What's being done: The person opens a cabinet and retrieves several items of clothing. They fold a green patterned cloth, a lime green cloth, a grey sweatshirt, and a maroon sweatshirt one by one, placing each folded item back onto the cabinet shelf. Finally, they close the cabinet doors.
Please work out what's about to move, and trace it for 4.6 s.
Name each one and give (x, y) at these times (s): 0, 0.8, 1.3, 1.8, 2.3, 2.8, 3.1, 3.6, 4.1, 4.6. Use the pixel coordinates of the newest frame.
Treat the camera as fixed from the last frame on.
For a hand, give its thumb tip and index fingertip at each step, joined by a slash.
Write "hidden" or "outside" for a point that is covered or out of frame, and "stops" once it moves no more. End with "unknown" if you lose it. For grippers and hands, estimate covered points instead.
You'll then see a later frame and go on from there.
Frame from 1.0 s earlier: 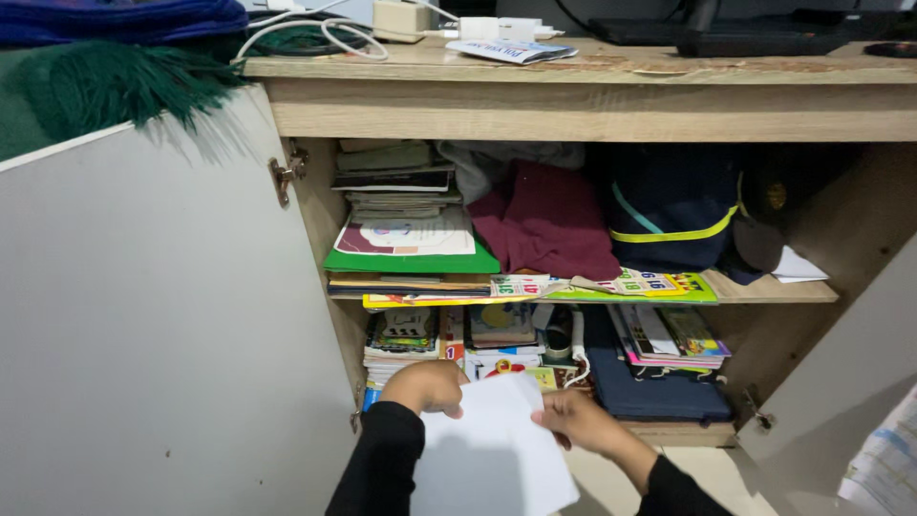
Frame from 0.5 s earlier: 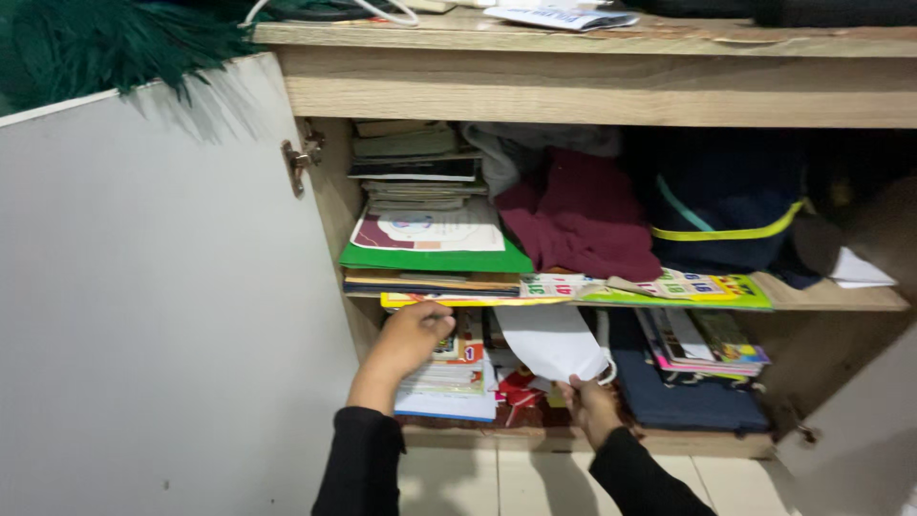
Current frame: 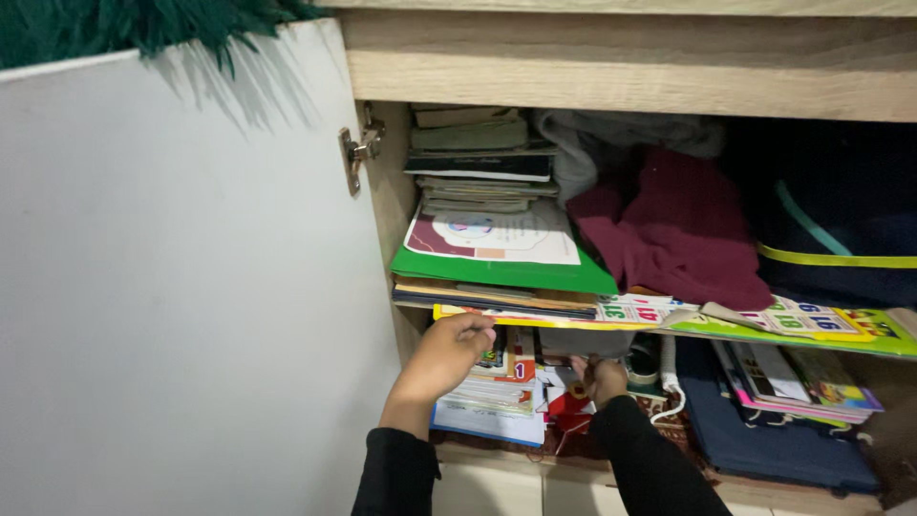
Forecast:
white sheet of paper: (585, 344) (491, 346) (495, 340) (490, 346) (485, 353) (478, 361) (478, 361) (478, 361) (478, 361) hidden
white cabinet door with metal handle: (186, 287) (186, 287) (186, 287) (186, 287) (186, 287) (186, 287) (186, 287) (186, 287) outside outside
left hand: (493, 335)/(496, 328) (454, 330)/(461, 333) (475, 337)/(483, 329) (529, 309)/(535, 304) (636, 322)/(626, 295) (722, 364)/(695, 319) (742, 374)/(716, 325) (200, 453)/(80, 340) unknown
right hand: (592, 358)/(593, 345) (482, 359)/(485, 354) (475, 355)/(474, 357) (531, 381)/(535, 397) (893, 378)/(866, 393) outside outside (913, 388)/(857, 388) (591, 482)/(556, 464) unknown

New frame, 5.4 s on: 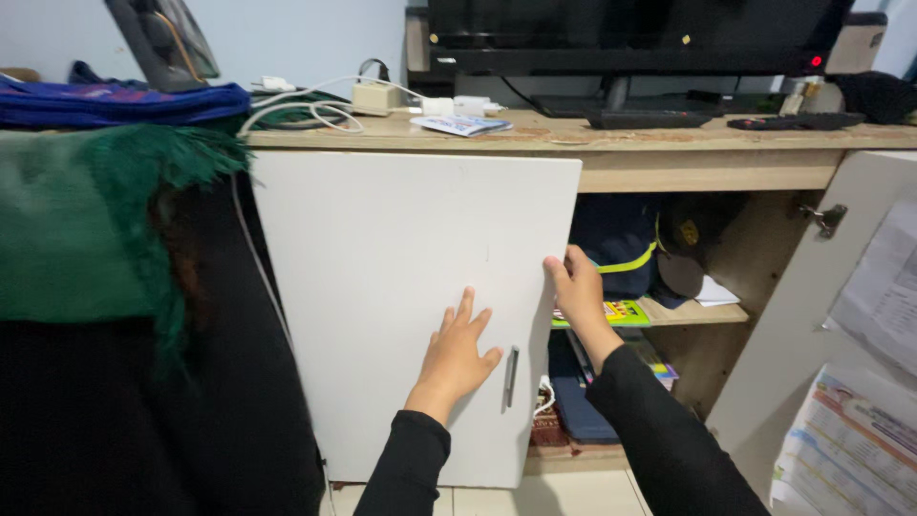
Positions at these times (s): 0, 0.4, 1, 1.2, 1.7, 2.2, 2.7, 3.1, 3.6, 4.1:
white cabinet door with papers taped inside: (838, 351) (838, 351) (838, 351) (838, 351) outside outside (733, 347) (700, 326) (680, 312) (679, 308)
left hand: (497, 354)/(486, 312) (494, 356)/(486, 320) (523, 334)/(514, 298) (565, 343)/(559, 305) (618, 373)/(614, 336) (615, 373)/(611, 344) (600, 365)/(595, 320) (555, 337)/(547, 301) (525, 333)/(516, 303) (518, 324)/(508, 297)
right hand: (548, 260)/(552, 255) (541, 250)/(542, 248) (594, 270)/(606, 247) (756, 290)/(772, 264) outside outside (617, 297)/(655, 252) (585, 276)/(599, 224) (579, 295)/(582, 237) (584, 313)/(583, 265)

